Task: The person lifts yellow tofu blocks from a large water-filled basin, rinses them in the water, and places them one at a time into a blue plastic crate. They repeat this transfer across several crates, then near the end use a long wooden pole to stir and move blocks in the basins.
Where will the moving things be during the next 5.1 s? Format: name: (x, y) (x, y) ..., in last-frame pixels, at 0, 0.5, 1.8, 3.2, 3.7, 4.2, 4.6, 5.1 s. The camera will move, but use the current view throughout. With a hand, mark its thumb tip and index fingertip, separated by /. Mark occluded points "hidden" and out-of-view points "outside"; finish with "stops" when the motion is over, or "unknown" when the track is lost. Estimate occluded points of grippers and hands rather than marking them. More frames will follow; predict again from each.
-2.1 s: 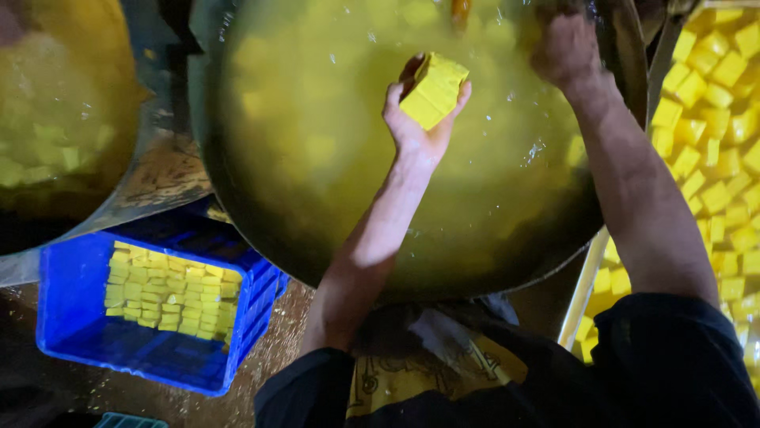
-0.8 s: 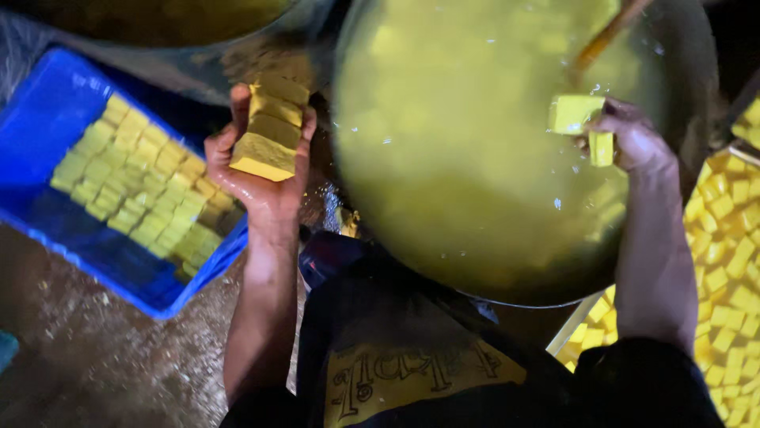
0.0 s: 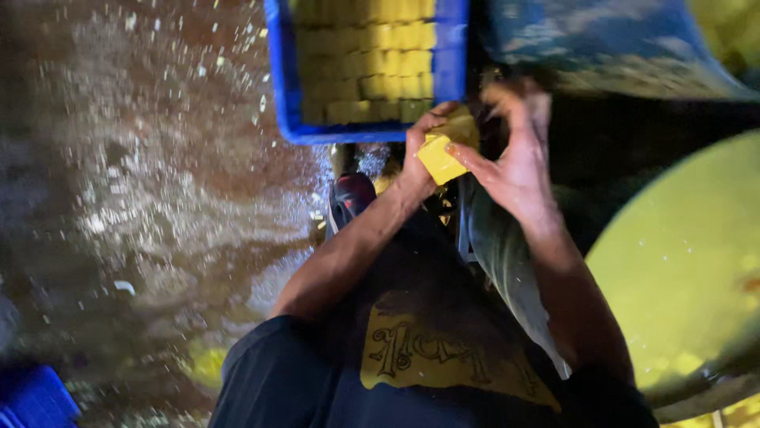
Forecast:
stack of yellow tofu blocks: (448, 147) (421, 97) hidden hidden hidden hidden hidden hidden
stack of yellow tofu blocks: hidden hidden hidden hidden (621, 305) (640, 297) (651, 308) (655, 305)
handful of yellow tofu blocks: hidden hidden hidden hidden (681, 331) (643, 345) (674, 373) (668, 357)
left hand: (437, 118)/(458, 104) (385, 69)/(419, 67) (513, 324)/(533, 332) (580, 292)/(596, 297) (615, 310)/(645, 294) (643, 305)/(655, 289) (639, 318)/(650, 299) (670, 315)/(672, 292)
right hand: (458, 157)/(489, 105) (418, 88)/(411, 83) (540, 365)/(549, 352) (662, 286)/(663, 289) (684, 329)/(696, 323) (651, 343)/(655, 336) (676, 370)/(688, 369) (673, 354)/(681, 350)

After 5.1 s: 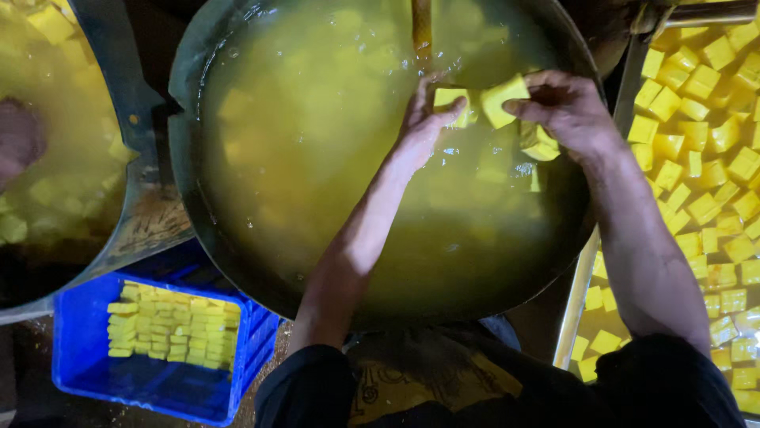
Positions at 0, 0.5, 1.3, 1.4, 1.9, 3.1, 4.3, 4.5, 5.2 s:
stack of yellow tofu blocks: (454, 106) (440, 117) (237, 145) (237, 146) (138, 265) (210, 302) hidden hidden hidden
left hand: (462, 99)/(449, 73) (414, 97)/(428, 83) (204, 155)/(205, 123) (204, 157)/(201, 124) (112, 294)/(102, 258) (194, 311)/(210, 283) (377, 199)/(373, 171) (384, 174)/(391, 149) (395, 162)/(398, 135)
right hand: (511, 109)/(512, 91) (427, 87)/(443, 75) (356, 52)/(347, 32) (348, 66)/(339, 52) (340, 99)/(337, 85) (188, 326)/(198, 308) (455, 191)/(462, 155) (472, 203)/(480, 183) (443, 99)/(437, 90)

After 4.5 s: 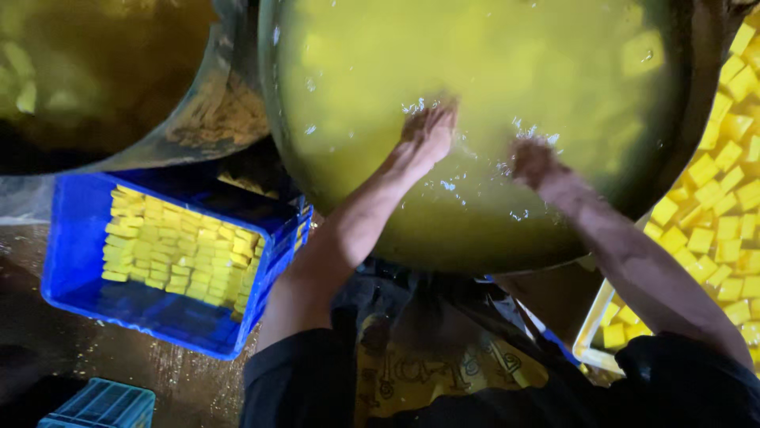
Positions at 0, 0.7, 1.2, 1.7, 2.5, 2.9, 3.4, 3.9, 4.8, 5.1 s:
stack of yellow tofu blocks: hidden hidden (409, 48) (412, 21) (387, 33) (355, 38) (292, 73) (215, 176) (234, 250) (234, 242)
left hand: (435, 122)/(446, 98) (447, 112)/(456, 83) (425, 53)/(404, 26) (411, 0)/outside (353, 18)/outside (322, 24)/outside (251, 75)/(259, 34) (190, 182)/(187, 147) (209, 260)/(211, 226) (210, 253)/(205, 220)
right hand: (509, 171)/(520, 152) (534, 41)/(524, 33) outside outside (498, 123)/(502, 95) (501, 79)/(505, 59) (404, 3)/outside (319, 156)/(271, 131) (245, 223)/(229, 194) (412, 89)/(408, 54)

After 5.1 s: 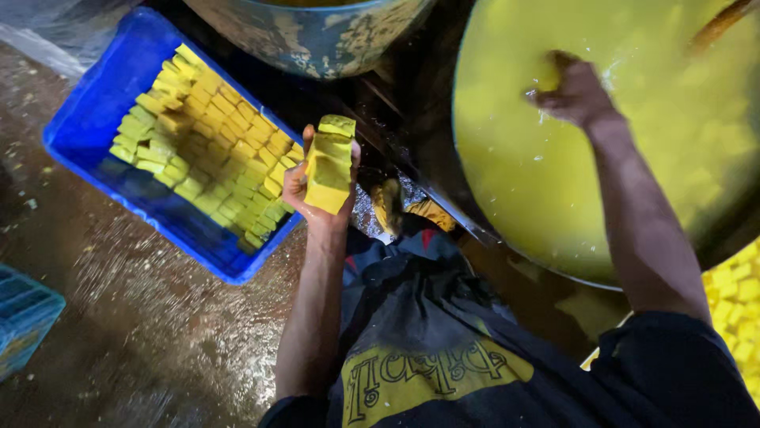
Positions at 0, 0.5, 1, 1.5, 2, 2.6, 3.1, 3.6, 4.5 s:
stack of yellow tofu blocks: (330, 164) (330, 165) (300, 189) (241, 196) (258, 198) hidden hidden hidden hidden
left hand: (300, 165)/(308, 130) (297, 169)/(303, 129) (288, 174)/(292, 145) (241, 202)/(253, 188) (283, 217)/(264, 216) (309, 369)/(310, 360) (186, 311)/(180, 302) (16, 320)/(22, 314) outside
right hand: (530, 94)/(540, 62) (520, 95)/(518, 48) (306, 218)/(277, 163) (229, 196)/(233, 194) (228, 198)/(243, 175) (424, 235)/(425, 219) (336, 248)/(344, 235) (49, 213)/(44, 191) outside

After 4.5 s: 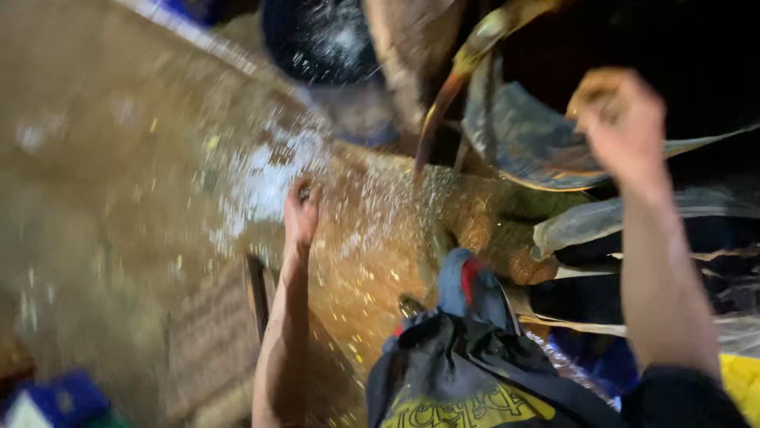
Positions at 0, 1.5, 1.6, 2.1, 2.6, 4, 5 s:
long bent yellow-brown pipe: (465, 62) (465, 62) (465, 62) (493, 71) (425, 90) (249, 257) outside
left hand: (319, 187)/(312, 181) outside outside (473, 101)/(476, 99) (430, 139)/(426, 125) (247, 303)/(254, 287) outside
right hand: (583, 104)/(590, 86) (662, 96)/(675, 93) (663, 102)/(675, 98) outside outside (239, 331)/(252, 322) (384, 121)/(401, 110)

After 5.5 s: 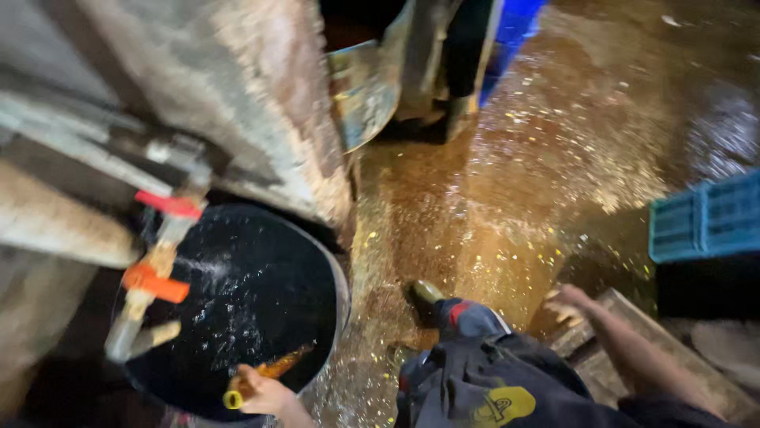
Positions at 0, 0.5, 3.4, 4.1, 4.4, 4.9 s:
long bent yellow-brown pipe: (273, 369) (284, 347) (705, 8) outside outside outside
left hand: (239, 368)/(241, 369) (264, 331)/(263, 338) outside outside outside unknown
right hand: (539, 292)/(533, 296) (532, 302)/(528, 293) (616, 110)/(606, 111) outside outside outside

